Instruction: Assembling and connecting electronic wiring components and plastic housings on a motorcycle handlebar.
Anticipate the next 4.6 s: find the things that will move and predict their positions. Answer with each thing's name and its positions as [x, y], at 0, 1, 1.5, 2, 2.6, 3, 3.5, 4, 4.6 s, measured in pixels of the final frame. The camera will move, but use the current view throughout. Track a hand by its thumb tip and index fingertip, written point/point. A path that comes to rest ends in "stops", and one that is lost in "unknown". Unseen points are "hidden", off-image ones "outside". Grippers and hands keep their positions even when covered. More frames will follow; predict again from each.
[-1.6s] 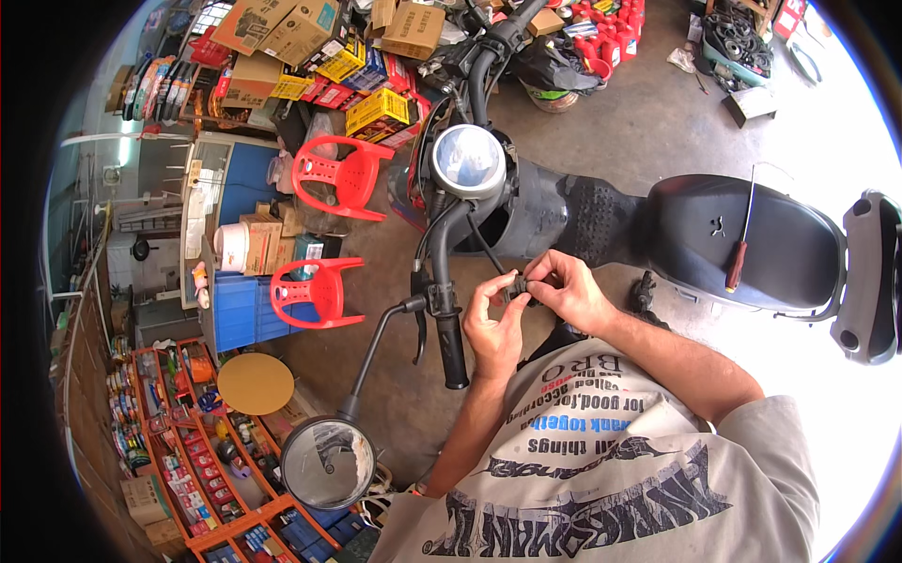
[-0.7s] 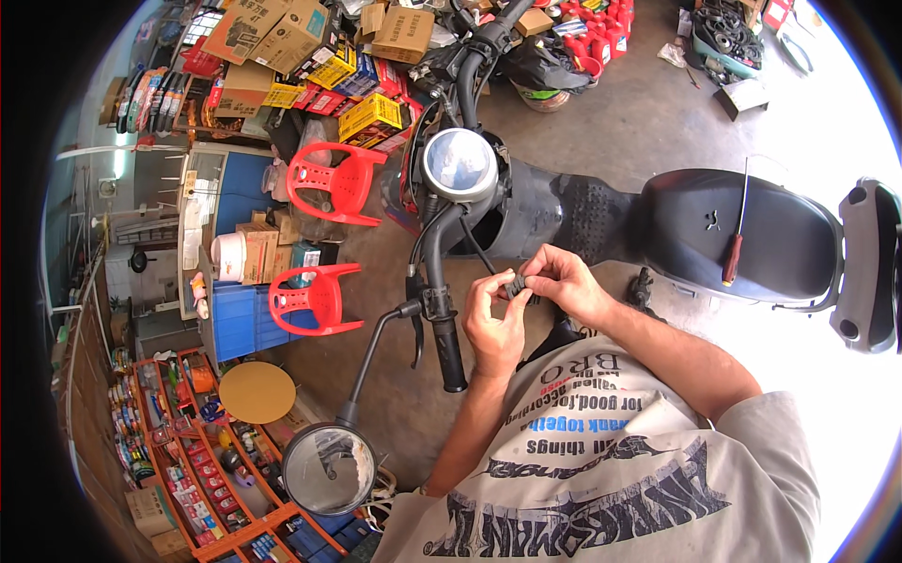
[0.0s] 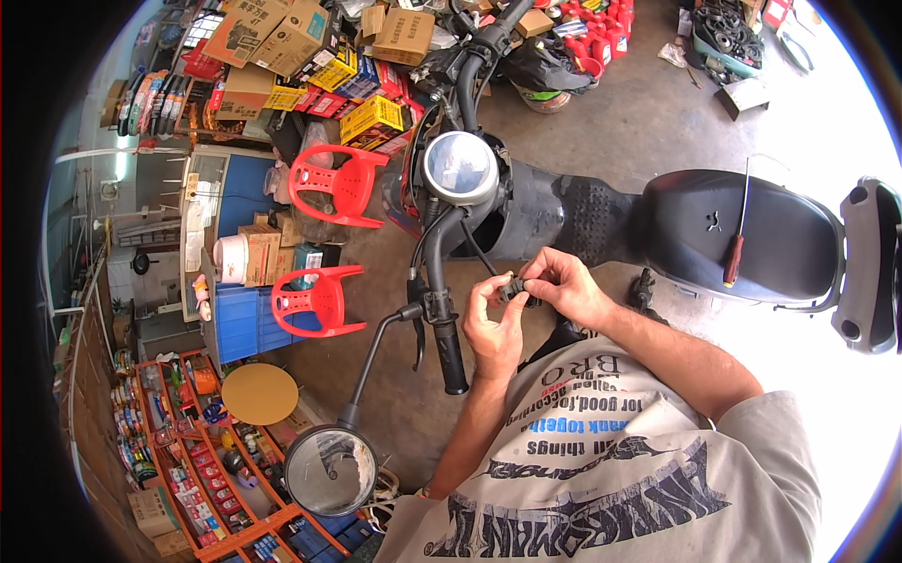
left hand: [525, 295]/[507, 279] [505, 286]/[497, 265] [506, 282]/[500, 263] [494, 275]/[500, 262] [485, 271]/[498, 259] [480, 273]/[494, 258] [516, 287]/[496, 256] [500, 280]/[496, 262] [492, 275]/[495, 265]
right hand: [527, 284]/[532, 280] [525, 280]/[529, 276] [526, 275]/[529, 273] [531, 272]/[528, 268] [530, 267]/[527, 264] stops

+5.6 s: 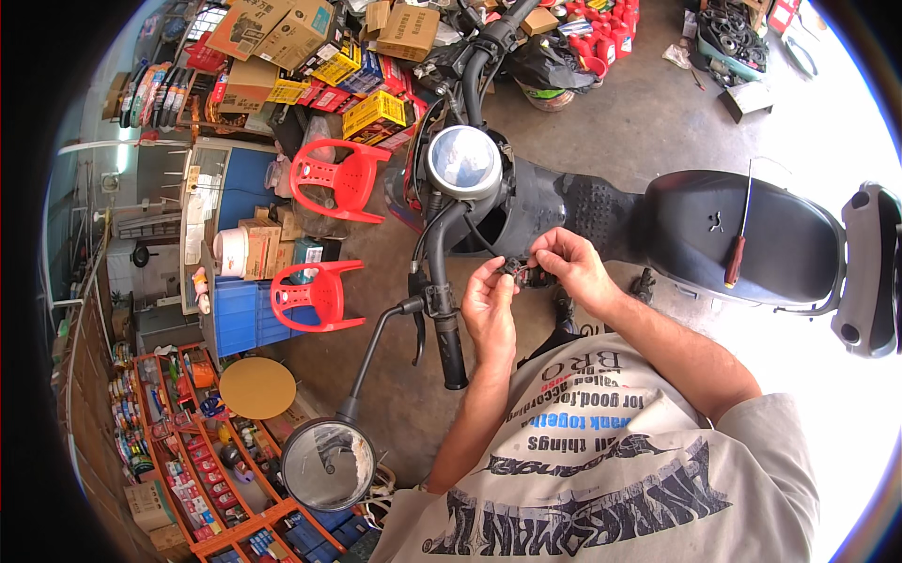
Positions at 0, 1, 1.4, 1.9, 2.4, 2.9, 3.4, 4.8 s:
left hand: [507, 276]/[500, 260] [518, 282]/[508, 263] [520, 283]/[509, 261] [524, 282]/[513, 258] [526, 283]/[515, 259] [524, 286]/[516, 263] [509, 281]/[507, 264] [501, 279]/[506, 267]

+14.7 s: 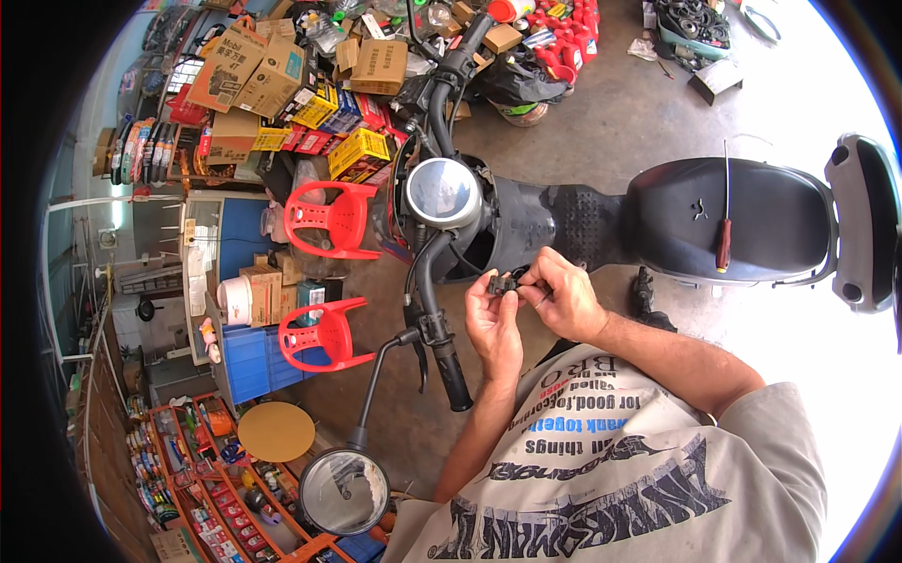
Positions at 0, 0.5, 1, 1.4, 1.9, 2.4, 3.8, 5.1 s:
right hand: [527, 290]/[533, 281] [530, 286]/[531, 272] [531, 283]/[529, 273] [510, 272]/[506, 262] [509, 267]/[508, 260] [510, 270]/[509, 260] [526, 299]/[520, 277] [529, 297]/[522, 274]

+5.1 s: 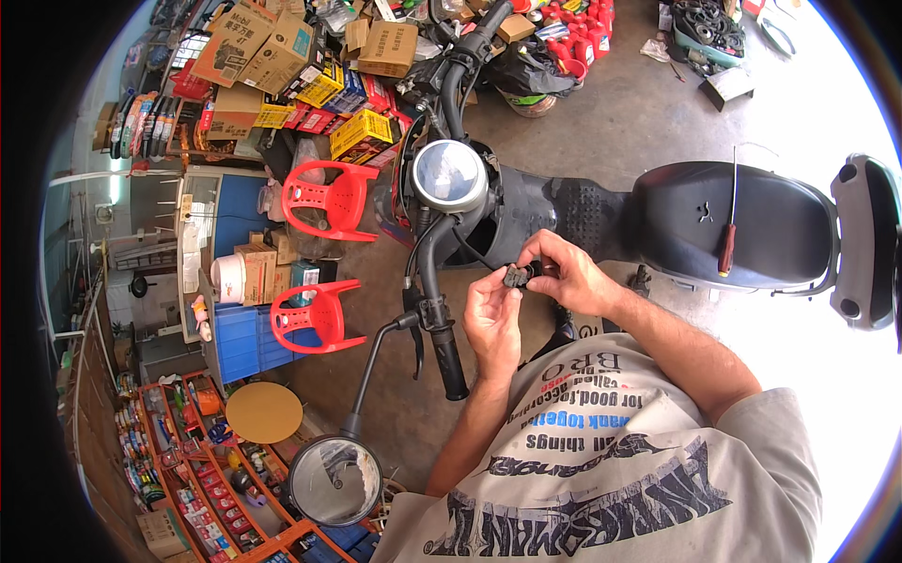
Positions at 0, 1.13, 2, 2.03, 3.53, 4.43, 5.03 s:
left hand: [517, 292]/[505, 271] [500, 277]/[490, 256] [495, 275]/[490, 257] [495, 276]/[490, 257] [504, 262]/[496, 237] [498, 252]/[502, 238] [497, 246]/[498, 235]
right hand: [532, 287]/[527, 263] [522, 280]/[527, 266] [524, 280]/[525, 264] [524, 280]/[525, 264] [520, 250]/[521, 253] stops

